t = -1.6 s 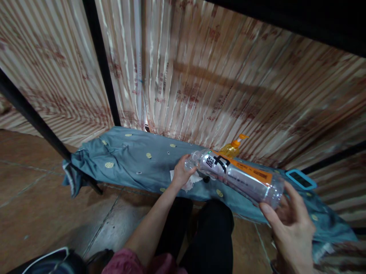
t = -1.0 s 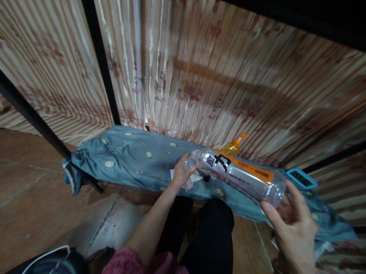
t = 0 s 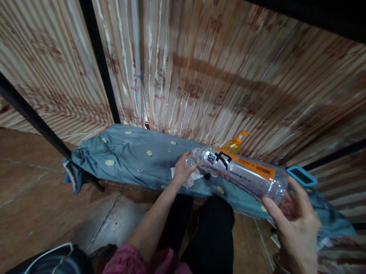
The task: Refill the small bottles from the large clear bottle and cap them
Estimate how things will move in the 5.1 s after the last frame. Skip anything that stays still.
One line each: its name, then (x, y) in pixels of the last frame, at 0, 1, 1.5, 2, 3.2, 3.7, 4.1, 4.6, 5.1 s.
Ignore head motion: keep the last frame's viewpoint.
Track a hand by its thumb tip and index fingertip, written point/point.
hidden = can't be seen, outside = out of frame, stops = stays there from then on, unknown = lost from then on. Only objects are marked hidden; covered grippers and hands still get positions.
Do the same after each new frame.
right hand: (259, 194)/(284, 173) (260, 194)/(284, 173) (259, 194)/(284, 172) (259, 194)/(285, 171) (260, 193)/(285, 169) (260, 192)/(285, 169) (259, 191)/(284, 168) stops

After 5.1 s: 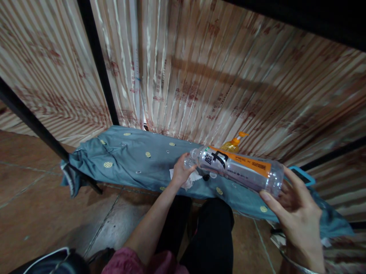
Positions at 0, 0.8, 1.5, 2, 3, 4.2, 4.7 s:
right hand: (257, 190)/(280, 166) (257, 190)/(279, 165) (257, 189)/(278, 163) (257, 188)/(278, 161) (256, 187)/(278, 159) stops

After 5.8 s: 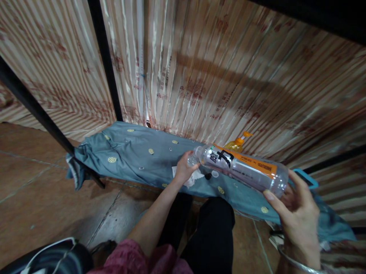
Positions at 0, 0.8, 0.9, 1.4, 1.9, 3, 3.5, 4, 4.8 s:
large clear bottle with orange label: (244, 168) (228, 179) (226, 178) (222, 181) (185, 180) (162, 147) (161, 148) stops
black bottle cap: (208, 176) (208, 176) (208, 176) (208, 176) (208, 176) (208, 176) (208, 175) (213, 164) (197, 152)
left hand: (198, 164)/(194, 153) (198, 165)/(194, 153) (198, 166)/(193, 152) (198, 167)/(189, 147) (172, 176)/(168, 162) (170, 156)/(159, 150) (168, 159)/(159, 149) (165, 159)/(150, 145) (196, 167)/(192, 153)
right hand: (261, 190)/(283, 168) (248, 196)/(244, 190) (247, 198)/(242, 191) (233, 200)/(219, 194) (200, 194)/(185, 193) (208, 186)/(210, 181) (205, 177)/(207, 170) (209, 165)/(211, 163) (197, 155)/(195, 154)

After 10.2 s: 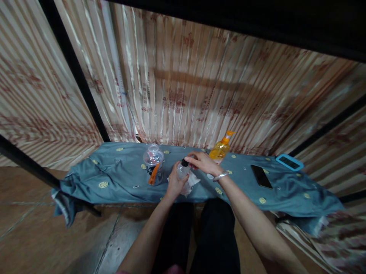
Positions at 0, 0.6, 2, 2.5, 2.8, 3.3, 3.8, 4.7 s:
white paper tissue: (190, 183) (185, 191) (188, 170) (189, 168) (191, 171) (194, 178) (196, 184) (193, 177)
left hand: (187, 175)/(182, 162) (188, 175)/(183, 164) (187, 180)/(185, 167) (188, 180)/(186, 169) (190, 180)/(185, 167) (189, 180)/(185, 166) (190, 178)/(185, 167) (186, 171)/(178, 160)
right hand: (184, 162)/(186, 162) (182, 183)/(184, 182) (179, 167)/(181, 164) (182, 166)/(185, 163) (186, 168)/(185, 166) unknown

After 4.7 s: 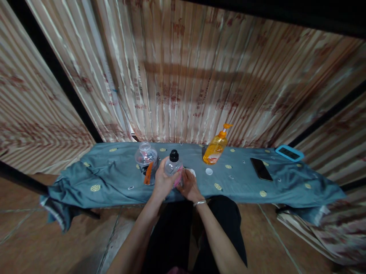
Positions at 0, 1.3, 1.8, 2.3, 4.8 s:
small clear bottle with pink label: (173, 169) (186, 168) (187, 166) (186, 166) (210, 162)
black bottle cap: (174, 156) (187, 156) (188, 154) (187, 154) (218, 148)
white paper tissue: (190, 174) (187, 183) stops
white bottle cap: (209, 171) hidden (200, 177) (202, 177) (160, 153)
left hand: (181, 169)/(173, 158) (191, 170)/(185, 159) (191, 169)/(186, 159) (191, 170)/(178, 154) unknown
right hand: (176, 184)/(179, 171) (197, 172)/(201, 163) (194, 177)/(196, 170) (180, 169)/(183, 165) (157, 158)/(159, 149)

